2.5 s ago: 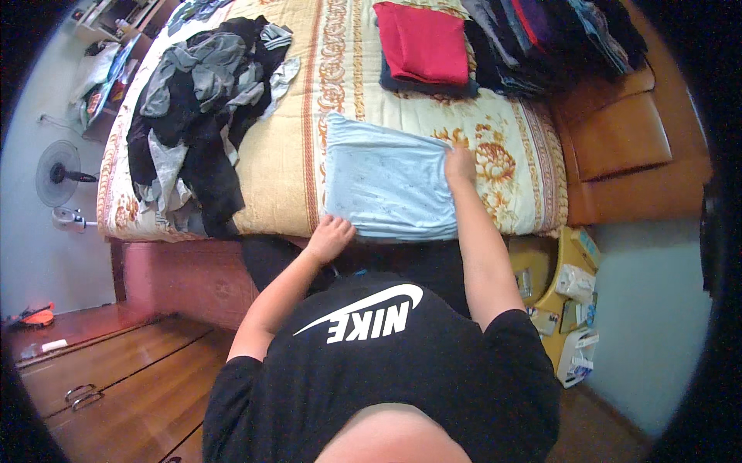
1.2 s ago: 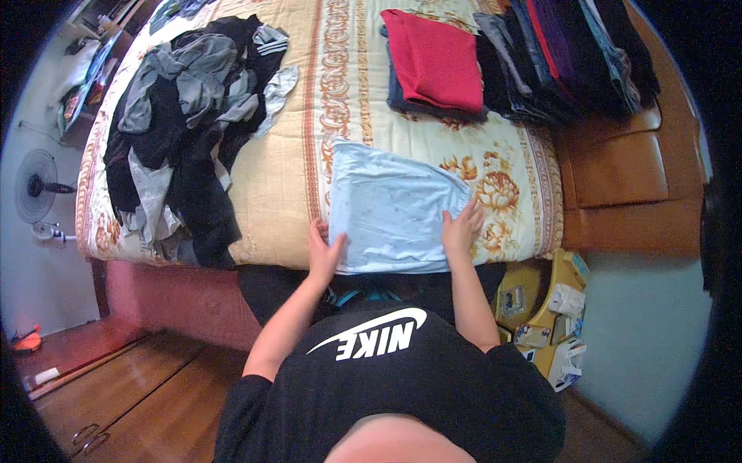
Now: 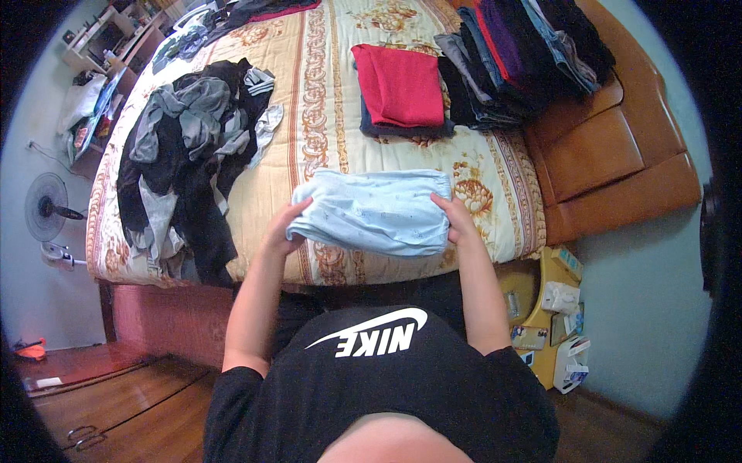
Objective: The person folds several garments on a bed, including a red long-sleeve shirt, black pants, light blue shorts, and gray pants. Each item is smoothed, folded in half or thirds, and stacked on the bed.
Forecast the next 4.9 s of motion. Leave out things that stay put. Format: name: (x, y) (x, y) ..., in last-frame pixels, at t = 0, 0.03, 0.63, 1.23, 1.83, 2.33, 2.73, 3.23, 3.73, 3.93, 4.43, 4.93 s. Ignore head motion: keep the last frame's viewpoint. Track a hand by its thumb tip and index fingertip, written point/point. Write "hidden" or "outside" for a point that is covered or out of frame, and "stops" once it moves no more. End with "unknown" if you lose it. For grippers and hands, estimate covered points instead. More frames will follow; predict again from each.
light blue shorts: (373, 213) (372, 210) (365, 211) (406, 218) (416, 193) (401, 23) (401, 81) stops
gray sweatpants: (194, 116) (194, 116) (194, 116) (194, 116) (194, 116) (194, 116) (194, 116) (194, 116) (194, 116) (187, 107) (266, 157) (317, 190)
left hand: (309, 200)/(318, 199) (307, 192)/(317, 191) (294, 217)/(311, 220) (355, 202)/(340, 190) (374, 164)/(380, 167) (356, 12)/(359, 24) (367, 102)/(362, 107) (348, 133)/(340, 132) (204, 136)/(192, 134) (207, 114)/(204, 118) (364, 230)/(363, 228) (288, 176)/(289, 183)
right hand: (433, 195)/(431, 189) (435, 191)/(433, 185) (414, 229)/(417, 221) (450, 216)/(481, 217) (468, 202)/(455, 199) (454, 33)/(444, 29) (451, 101)/(455, 93) (410, 134)/(417, 118) (352, 192)/(352, 178) (353, 191)/(353, 177) (383, 182)/(368, 186) (406, 230)/(401, 228)

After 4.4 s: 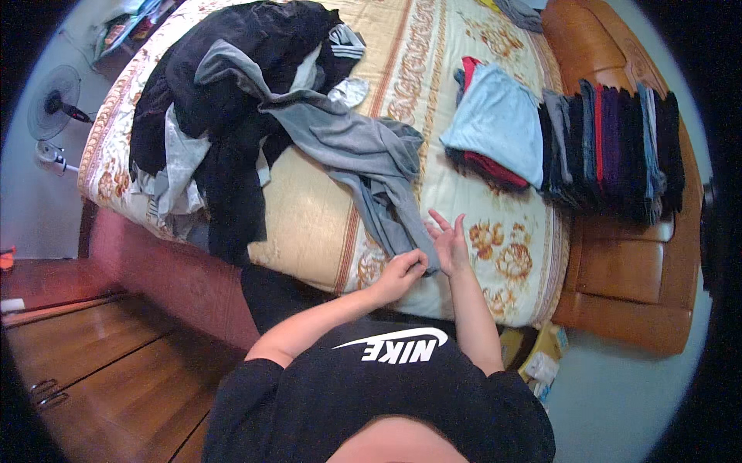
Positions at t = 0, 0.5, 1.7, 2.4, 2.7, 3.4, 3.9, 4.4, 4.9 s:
gray sweatpants: (348, 145) (387, 204) (436, 242) (502, 152) (382, 226) (429, 185) (385, 213) (390, 229) (385, 240)
left hand: (426, 270)/(424, 267) (357, 172)/(349, 175) (416, 213)/(398, 195) (312, 81)/(321, 65) (272, 219)/(272, 210) (309, 90)/(315, 95) (246, 223)/(250, 224) (217, 226)/(220, 224) (213, 216)/(209, 211)
right hand: (452, 220)/(433, 215) (463, 284)/(454, 276) (516, 285)/(511, 280) (582, 267)/(581, 257) (501, 278)/(501, 273) (542, 243)/(540, 233) (505, 281)/(506, 284) (539, 255)/(534, 251) (524, 272)/(533, 276)

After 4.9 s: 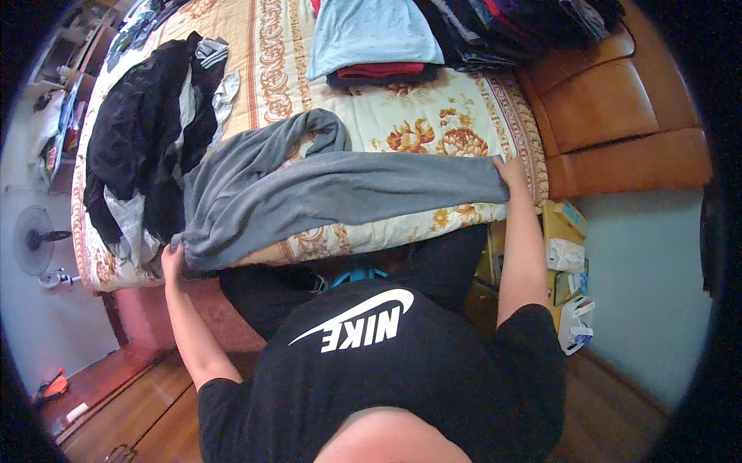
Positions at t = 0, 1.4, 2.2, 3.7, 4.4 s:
gray sweatpants: (313, 191) (299, 196) (306, 192) (344, 179) (324, 189)
left hand: (180, 244)/(178, 242) (221, 175)/(218, 159) (182, 185)/(186, 179) (366, 217)/(366, 189) (370, 226)/(376, 203)
right hand: (496, 159)/(511, 160) (384, 111)/(379, 97) (444, 133)/(437, 120) (529, 171)/(534, 172) (486, 159)/(495, 144)

